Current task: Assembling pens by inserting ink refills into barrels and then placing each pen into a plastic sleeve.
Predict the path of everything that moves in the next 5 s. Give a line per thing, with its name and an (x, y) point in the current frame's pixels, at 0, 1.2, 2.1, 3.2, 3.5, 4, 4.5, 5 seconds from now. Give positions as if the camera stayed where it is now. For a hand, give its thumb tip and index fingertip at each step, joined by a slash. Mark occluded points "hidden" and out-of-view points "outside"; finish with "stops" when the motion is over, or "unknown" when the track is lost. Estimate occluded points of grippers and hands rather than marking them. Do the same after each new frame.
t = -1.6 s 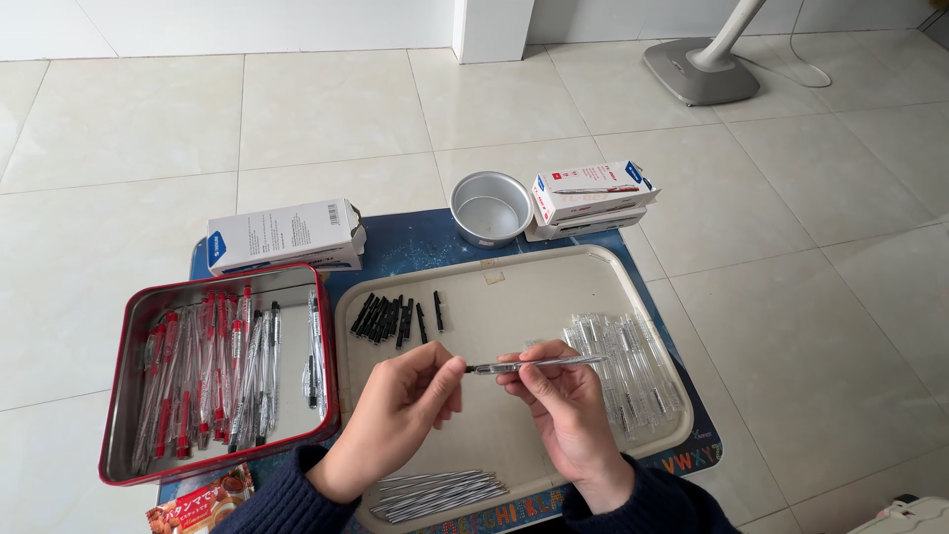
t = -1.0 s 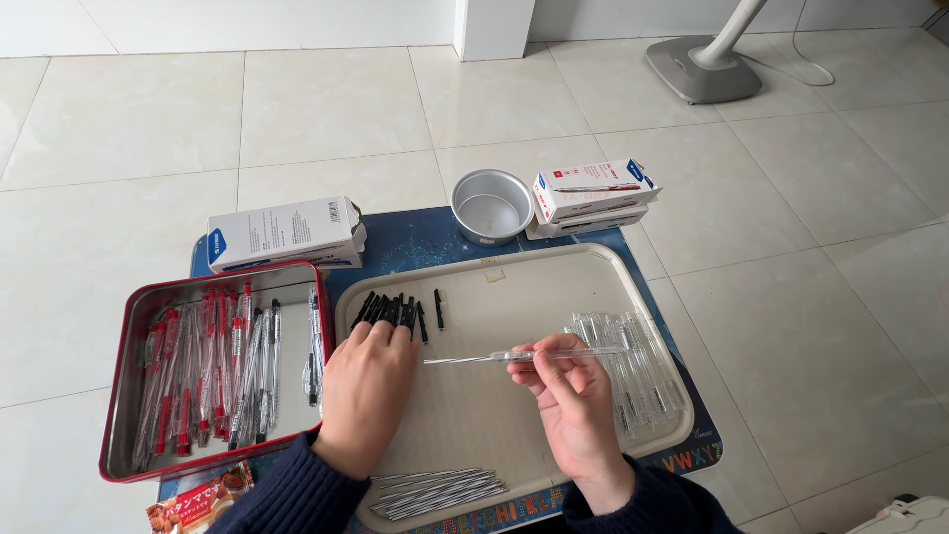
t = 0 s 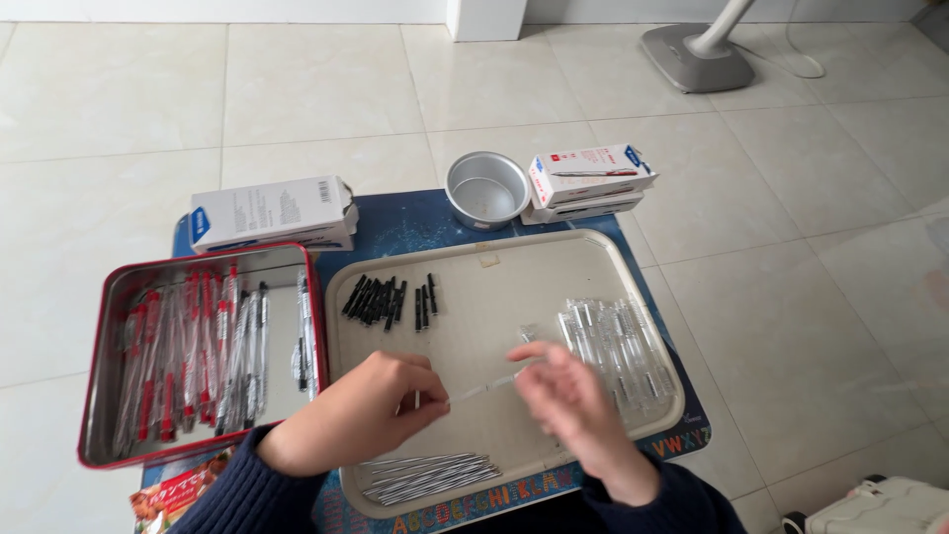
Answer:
striped ink refill: (472, 393) (453, 439) hidden hidden hidden hidden hidden hidden
clear pen barrel: hidden hidden hidden (538, 359) (538, 364) (535, 353) (554, 340) (554, 354)
black pen grip tip: hidden hidden hidden (490, 360) (487, 365) (467, 356) (413, 312) hidden
left hand: (444, 409)/(440, 417) (430, 444)/(427, 453) (266, 322)/(247, 330) (471, 383)/(464, 366) (466, 377)/(470, 358) (450, 352)/(438, 385) (414, 325)/(417, 313) (457, 373)/(467, 367)
right hand: (535, 374)/(515, 373) (531, 373)/(534, 344) (508, 388)/(515, 363) (520, 359)/(525, 360) (521, 370)/(515, 365) (530, 361)/(518, 351) (538, 345)/(528, 339) (531, 356)/(517, 353)

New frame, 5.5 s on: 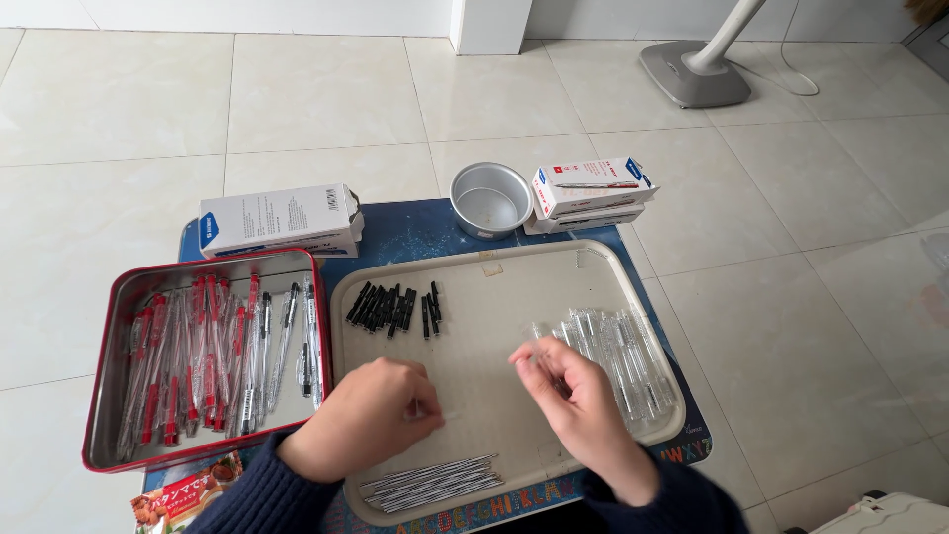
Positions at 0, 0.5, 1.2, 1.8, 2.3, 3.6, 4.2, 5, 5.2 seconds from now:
clear pen barrel: (546, 359) (517, 376) (535, 397) (657, 359) hidden hidden hidden hidden hidden
striped ink refill: (426, 417) (430, 483) (405, 438) hidden hidden hidden hidden hidden hidden
clear pen barrel: hidden hidden hidden hidden hidden hidden (502, 443) (519, 420) (518, 418)
black pen grip tip: hidden hidden hidden hidden hidden hidden (472, 448) (492, 421) (492, 419)
left hand: (438, 419)/(432, 425) (414, 406)/(386, 409) (373, 363)/(387, 373) (528, 286)/(539, 286) (584, 283)/(577, 276) (277, 330)/(278, 341) (507, 462)/(498, 436) (470, 432)/(472, 423) (468, 427)/(468, 422)
right hand: (523, 368)/(515, 370) (530, 391)/(521, 386) (545, 415)/(532, 415) (657, 378)/(645, 346) (607, 401)/(600, 368) (544, 398)/(544, 371) (509, 449)/(501, 408) (517, 435)/(509, 390) (515, 433)/(504, 388)

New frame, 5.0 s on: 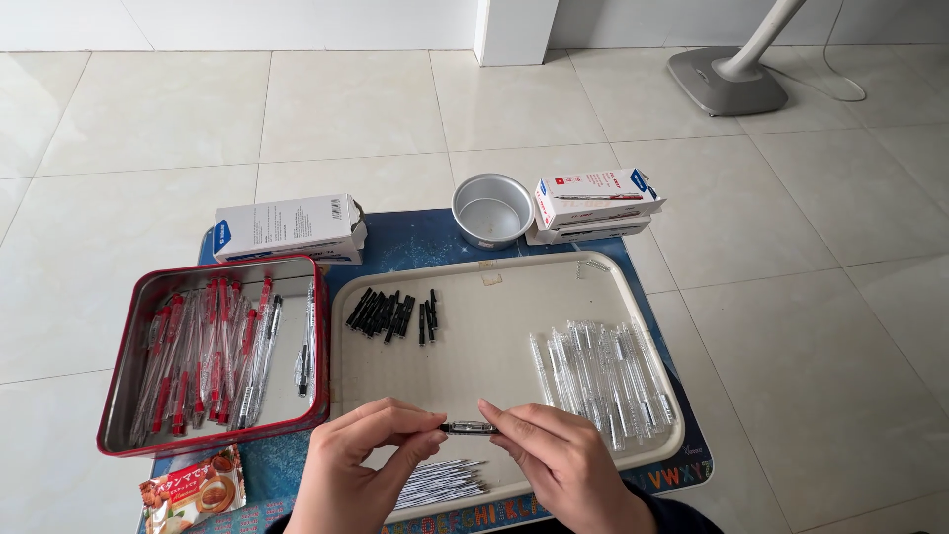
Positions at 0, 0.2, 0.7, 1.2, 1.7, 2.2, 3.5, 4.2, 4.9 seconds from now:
clear pen barrel: (492, 429) (494, 427) (509, 409) (499, 407) (499, 399) (600, 359) hidden hidden hidden
black pen grip tip: (466, 429) (467, 426) (428, 393) (403, 314) hidden hidden hidden hidden hidden
striped ink refill: hidden hidden hidden hidden (426, 420) (422, 462) hidden hidden hidden
clear pen barrel: hidden hidden hidden hidden hidden hidden (525, 444) (534, 440) (584, 401)
black pen grip tip: hidden hidden hidden hidden hidden hidden (464, 465) (456, 454) (386, 316)
left hand: (442, 438)/(444, 429) (442, 433)/(443, 428) (397, 405)/(399, 405) (406, 348)/(412, 352) (396, 439)/(406, 429) (407, 468)/(409, 464) (455, 487)/(449, 465) (430, 454)/(430, 477) (382, 356)/(396, 343)
right hand: (493, 444)/(484, 399) (491, 442)/(480, 397) (507, 424)/(500, 388) (505, 398)/(485, 403) (510, 412)/(482, 398) (597, 379)/(607, 383) (507, 455)/(489, 450) (510, 449)/(491, 440) (563, 402)/(542, 404)

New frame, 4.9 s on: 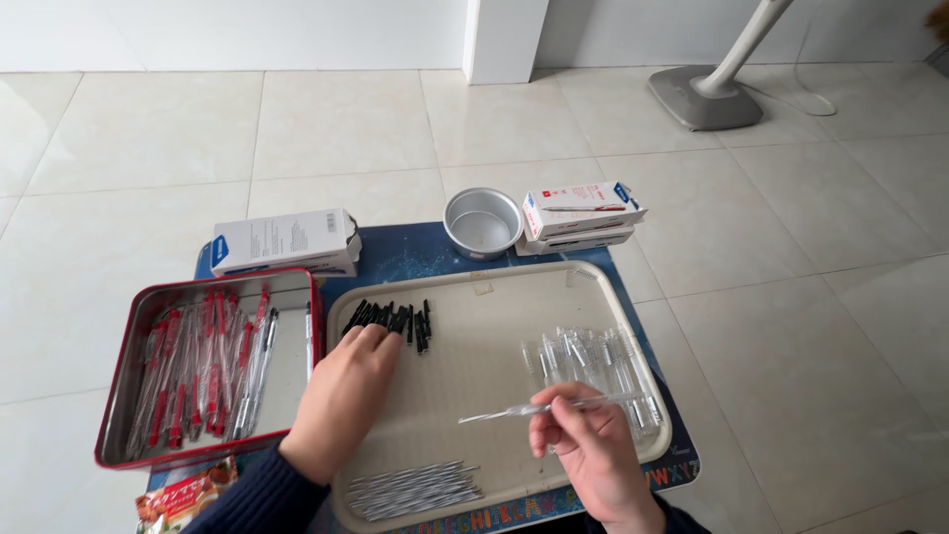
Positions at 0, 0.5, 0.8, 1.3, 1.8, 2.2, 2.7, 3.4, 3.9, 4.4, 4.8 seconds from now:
clear pen barrel: (575, 403) (532, 422) (600, 369) (617, 378) hidden hidden hidden hidden hidden hidden hidden
striped ink refill: (504, 414) (481, 435) (422, 447) hidden hidden hidden hidden hidden hidden hidden hidden
clear pen barrel: hidden hidden hidden hidden hidden (267, 305) (510, 435) (505, 438) (520, 419) (528, 413) (505, 421)
black pen grip tip: hidden hidden hidden hidden hidden hidden (464, 457) (452, 456) (420, 441) (379, 319) hidden
striped ink refill: hidden hidden hidden hidden hidden hidden hidden hidden hidden (511, 416) (490, 428)
left hand: (379, 366)/(393, 353) (429, 454)/(441, 443) (402, 451)/(402, 453) (390, 470)/(398, 458) (248, 371)/(262, 374) (272, 353)/(271, 352) (439, 479)/(436, 467) (437, 476)/(430, 471) (389, 451)/(395, 451) (371, 364)/(385, 358) (442, 459)/(452, 437)
right hand: (556, 405)/(535, 407) (506, 432)/(489, 430) (577, 388)/(576, 403) (603, 389)/(634, 407) (572, 396)/(590, 395) (545, 413)/(544, 407) (526, 422)/(504, 422) (506, 438)/(493, 429) (523, 420)/(514, 410) (526, 414)/(514, 414) (488, 428)/(480, 429)

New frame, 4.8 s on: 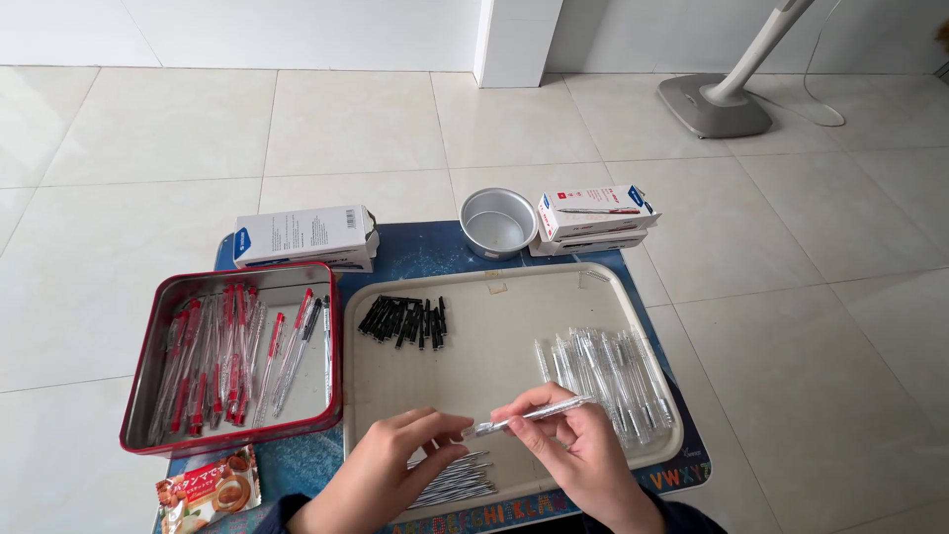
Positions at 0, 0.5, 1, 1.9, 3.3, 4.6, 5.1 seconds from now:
clear pen barrel: (526, 415) (498, 397) (517, 394) (618, 369) hidden hidden hidden
striped ink refill: (512, 421) (500, 416) (489, 412) (443, 450) hidden hidden hidden
clear pen barrel: hidden hidden hidden hidden (500, 449) (510, 410) (497, 413)
black pen grip tip: hidden hidden hidden hidden (468, 444) (399, 316) hidden
striped ink refill: hidden hidden hidden hidden hidden (484, 410) (452, 428)
left hand: (463, 451)/(473, 430) (441, 433)/(445, 432) (462, 445)/(460, 417) (424, 462)/(427, 453) (449, 455)/(447, 436) (402, 356)/(411, 350) (423, 442)/(429, 435)
right hand: (512, 420)/(503, 422) (498, 410)/(506, 362) (511, 403)/(534, 353) (606, 372)/(614, 343) (498, 454)/(483, 429) (518, 424)/(506, 410) (498, 436)/(483, 422)

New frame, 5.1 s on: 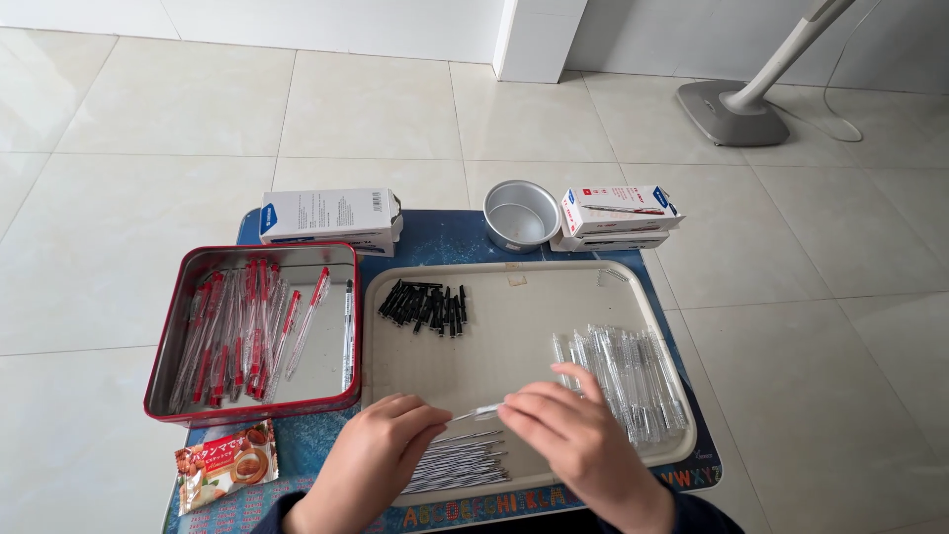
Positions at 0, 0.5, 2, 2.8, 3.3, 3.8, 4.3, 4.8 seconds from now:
clear pen barrel: (519, 402) (662, 362) hidden hidden hidden hidden hidden hidden
striped ink refill: (472, 414) (443, 429) hidden hidden (445, 429) hidden hidden hidden
clear pen barrel: hidden hidden (506, 433) (515, 428) (554, 392) (534, 386) (478, 398) (576, 351)
black pen grip tip: hidden hidden (480, 435) (484, 430) (421, 320) (420, 274) stops
left hand: (441, 426)/(447, 420) (390, 450)/(412, 429) (494, 453)/(471, 421) (469, 436)/(460, 448) (413, 340)/(409, 349) (464, 434)/(464, 407) (448, 431)/(446, 419) (425, 408)/(432, 405)
right hand: (519, 424)/(505, 410) (663, 378)/(668, 365) (503, 442)/(489, 411) (513, 438)/(515, 419) (548, 405)/(547, 387) (496, 407)/(492, 415) (485, 408)/(501, 339) (581, 352)/(577, 331)

